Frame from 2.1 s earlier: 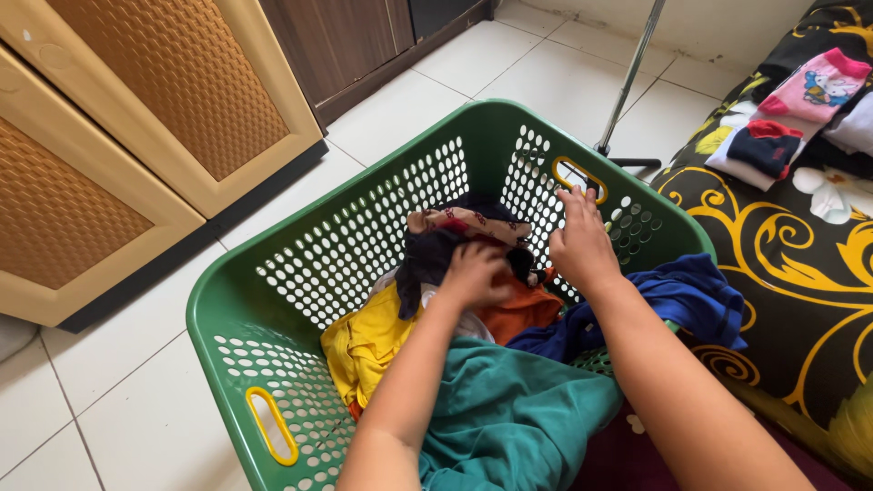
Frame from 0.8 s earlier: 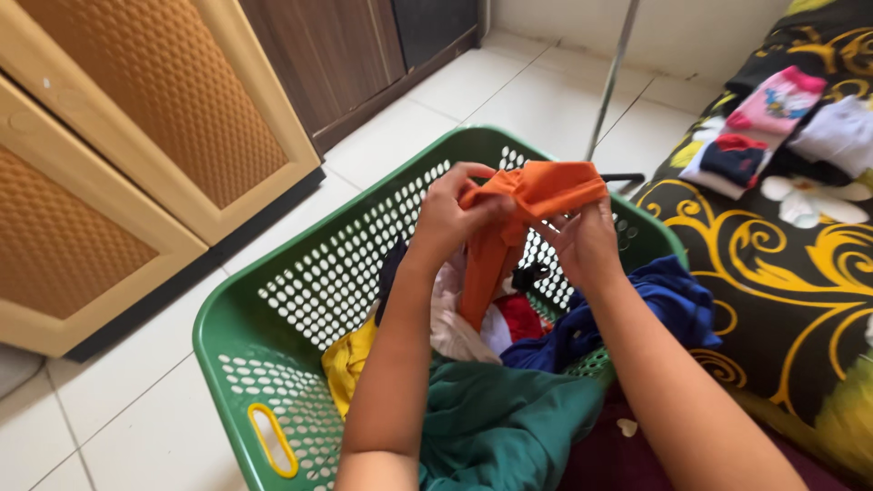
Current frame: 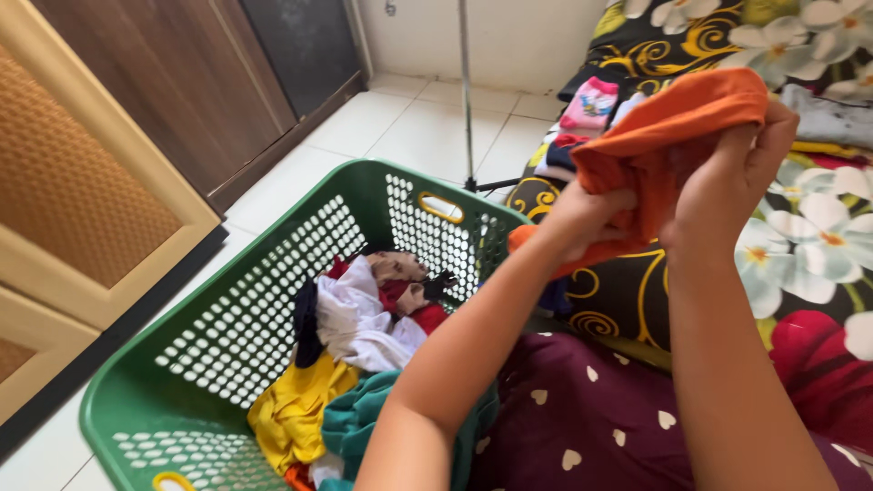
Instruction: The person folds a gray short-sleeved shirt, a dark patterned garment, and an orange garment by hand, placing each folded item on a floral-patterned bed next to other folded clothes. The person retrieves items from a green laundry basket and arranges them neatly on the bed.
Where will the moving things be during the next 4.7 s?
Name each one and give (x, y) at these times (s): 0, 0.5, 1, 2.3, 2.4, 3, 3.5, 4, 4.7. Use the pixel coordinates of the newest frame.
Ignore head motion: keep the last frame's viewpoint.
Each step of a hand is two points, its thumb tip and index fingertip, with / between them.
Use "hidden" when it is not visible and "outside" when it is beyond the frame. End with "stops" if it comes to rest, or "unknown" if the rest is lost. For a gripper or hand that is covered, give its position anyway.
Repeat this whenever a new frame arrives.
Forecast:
orange garment: (655, 150) (660, 225) (687, 230) (678, 223) (674, 228) (638, 256) (654, 251) (671, 268) (692, 276)
left hand: (633, 197)/(628, 175) (639, 225)/(636, 224) (633, 215)/(627, 208) (643, 246)/(627, 204) (602, 226)/(612, 203) (600, 213)/(608, 185) (612, 207)/(632, 178) (644, 235)/(658, 216) (672, 258)/(688, 233)
right hand: (747, 111)/(737, 113) (659, 195)/(659, 174) (635, 235)/(640, 219) (744, 213)/(745, 195) (745, 215)/(744, 200) (645, 255)/(646, 233) (662, 244)/(689, 227) (709, 250)/(710, 232) (721, 271)/(735, 256)

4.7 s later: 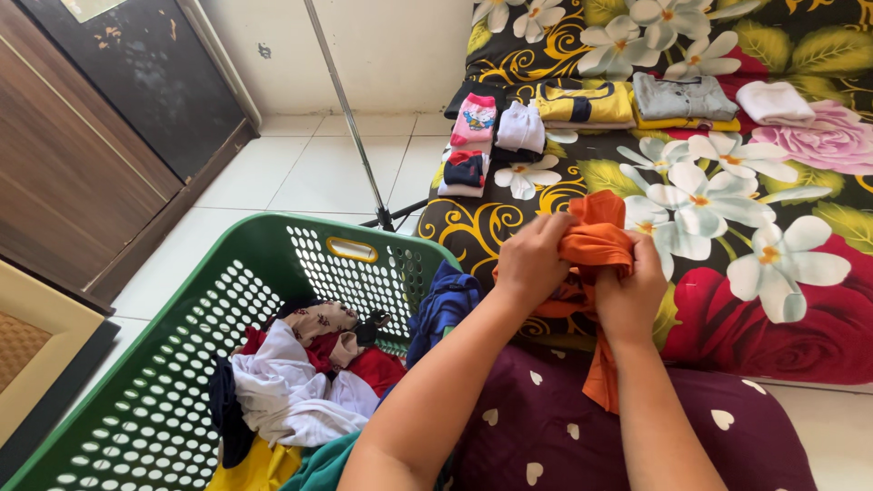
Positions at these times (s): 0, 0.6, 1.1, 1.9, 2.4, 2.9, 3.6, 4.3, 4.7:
orange garment: (589, 259) (589, 283) (586, 284) (597, 279) (585, 274) (577, 276) (583, 276) (583, 271) (580, 261)
left hand: (566, 250)/(573, 224) (566, 257)/(579, 236) (565, 258)/(558, 213) (580, 258)/(577, 248) (537, 206)/(538, 206) (499, 199)/(504, 202) (483, 196)/(483, 192) (558, 241)/(555, 227) (526, 220)/(534, 218)
right hand: (609, 252)/(617, 236) (617, 261)/(625, 237) (606, 248)/(606, 241) (611, 242)/(618, 233) (625, 239)/(632, 239) (635, 235)/(634, 246) (670, 239)/(658, 249) (563, 278)/(643, 226) (626, 273)/(645, 239)

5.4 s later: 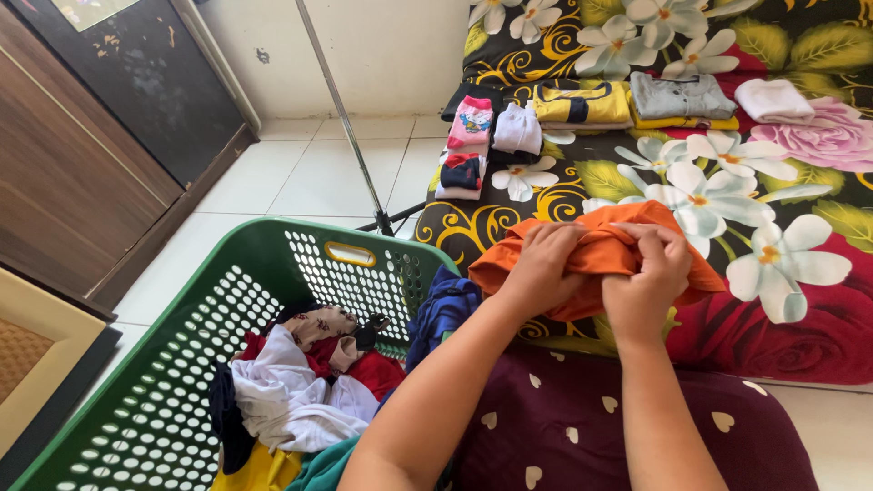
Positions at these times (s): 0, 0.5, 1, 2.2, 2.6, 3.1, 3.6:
orange garment: (597, 255) (573, 275) (560, 274) (563, 282) (569, 278) (572, 287) (581, 288)
left hand: (579, 270)/(590, 230) (561, 243)/(548, 218) (528, 245)/(537, 209) (544, 248)/(555, 217) (543, 246)/(550, 219) (569, 259)/(587, 220) (560, 244)/(563, 220)
right hand: (623, 265)/(616, 234) (616, 243)/(640, 220) (606, 264)/(602, 243) (607, 267)/(602, 240) (601, 254)/(603, 236) (610, 247)/(609, 236) (628, 236)/(615, 232)

